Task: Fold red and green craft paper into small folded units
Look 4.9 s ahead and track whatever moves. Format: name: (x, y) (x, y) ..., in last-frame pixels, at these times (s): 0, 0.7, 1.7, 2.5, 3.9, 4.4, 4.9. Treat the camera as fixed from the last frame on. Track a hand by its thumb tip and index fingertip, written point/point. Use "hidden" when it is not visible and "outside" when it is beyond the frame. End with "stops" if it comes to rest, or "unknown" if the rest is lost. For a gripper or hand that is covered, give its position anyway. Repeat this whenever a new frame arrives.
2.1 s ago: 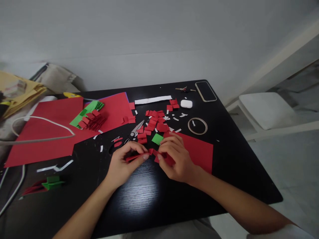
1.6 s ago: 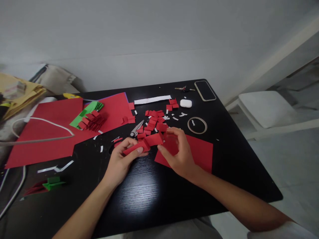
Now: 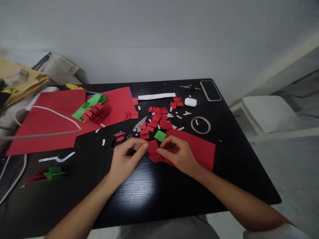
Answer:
folded red paper strip: (154, 151) (157, 158) (158, 155) (157, 157) stops
left hand: (147, 145)/(148, 146) (153, 151)/(152, 145) (150, 152)/(149, 149) (154, 154)/(152, 154) (154, 154)/(152, 154) (157, 157)/(149, 155) (156, 158)/(152, 154)
right hand: (156, 151)/(161, 149) (157, 151)/(156, 143) (157, 152)/(162, 141) (155, 154)/(157, 150) (154, 154)/(155, 152) stops

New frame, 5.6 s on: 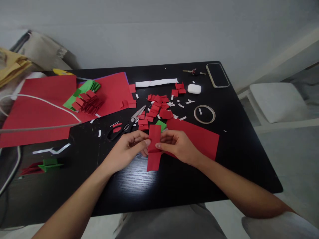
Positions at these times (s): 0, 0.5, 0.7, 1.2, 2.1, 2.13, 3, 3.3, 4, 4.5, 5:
left hand: (152, 141)/(151, 143) (154, 144)/(150, 149) (155, 144)/(148, 149) (153, 143)/(150, 150) (155, 146)/(152, 149) (156, 146)/(152, 149) (153, 143)/(146, 146) (155, 145)/(148, 148) (150, 146)/(147, 147) (157, 148)/(150, 139) (152, 146)/(147, 139)

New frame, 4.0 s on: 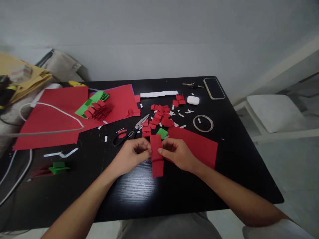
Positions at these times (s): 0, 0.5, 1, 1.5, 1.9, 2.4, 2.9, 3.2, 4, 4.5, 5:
folded red paper strip: (157, 155) (156, 155) (158, 155) (156, 155) (155, 157) (151, 144) (157, 146) (157, 141) (162, 149) (160, 145) (154, 149)
left hand: (153, 152)/(150, 153) (159, 154)/(153, 145) (155, 152)/(150, 145) (157, 153)/(154, 153) (156, 153)/(154, 154) (148, 142)/(145, 146) (150, 152)/(157, 150) (152, 145)/(151, 145) (160, 157)/(160, 147) (157, 147)/(156, 151) (153, 144)/(153, 148)
right hand: (157, 150)/(159, 151) (157, 152)/(158, 153) (157, 150)/(160, 151) (156, 152)/(158, 151) (156, 155)/(159, 153) (160, 145)/(164, 148) (161, 147)/(160, 148) (159, 147)/(161, 147) (164, 141)/(165, 140) (166, 135)/(166, 139) (163, 142)/(168, 136)

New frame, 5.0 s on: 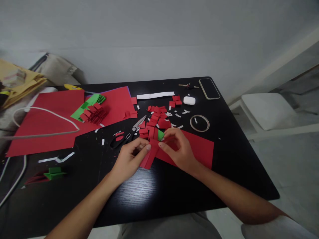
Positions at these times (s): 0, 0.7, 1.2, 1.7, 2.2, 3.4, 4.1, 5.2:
left hand: (151, 146)/(151, 149) (153, 154)/(151, 144) (150, 149)/(152, 141) (145, 146)/(149, 145) (152, 150)/(152, 143) (151, 147)/(149, 149) (150, 148)/(146, 153) (152, 150)/(152, 153)
right hand: (160, 143)/(166, 137) (159, 143)/(159, 134) (159, 144)/(158, 135) (157, 147)/(158, 139) (158, 145)/(156, 141) (157, 148)/(156, 142) (159, 146)/(156, 140) (158, 150)/(151, 145)

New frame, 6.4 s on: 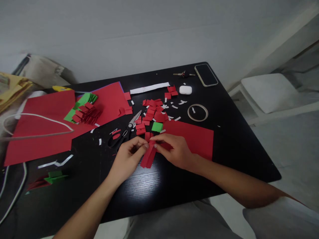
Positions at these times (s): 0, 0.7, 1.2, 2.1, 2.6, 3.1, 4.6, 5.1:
folded red paper strip: (149, 153) (148, 153) (153, 155) (156, 156) (155, 156) (156, 157) (157, 158) (156, 155)
left hand: (149, 144)/(149, 150) (148, 145)/(147, 151) (145, 145)/(145, 147) (149, 154)/(153, 148) stops
right hand: (155, 145)/(150, 141) (153, 148)/(148, 144) (153, 146)/(151, 141) (152, 149)/(152, 145) (153, 148)/(152, 145) (152, 147)/(151, 144) (153, 151)/(152, 144) (153, 148)/(153, 144)

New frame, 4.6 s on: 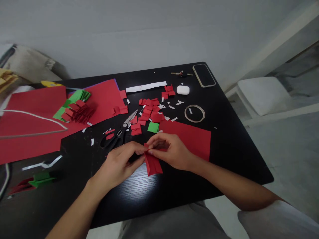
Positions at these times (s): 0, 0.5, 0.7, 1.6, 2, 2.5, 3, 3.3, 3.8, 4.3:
folded red paper strip: (153, 160) (151, 157) (153, 161) (151, 165) (151, 164) (152, 161) (153, 160) (149, 159) (147, 165) (146, 162)
left hand: (144, 155)/(146, 153) (144, 155)/(144, 153) (144, 156)/(150, 155) (141, 161)/(143, 161) (143, 160)/(146, 160) (142, 159)/(143, 160) (137, 161)/(147, 157) (142, 149)/(141, 160) (146, 156)/(146, 156) (145, 153)/(147, 153)
right hand: (148, 153)/(147, 145) (148, 150)/(149, 146) (149, 151)/(149, 146) (153, 166)/(151, 167) (153, 165)/(156, 163) (155, 156)/(147, 158) (156, 155)/(150, 156) (155, 155)/(148, 158) (151, 158)/(146, 158) (150, 157)/(145, 156)

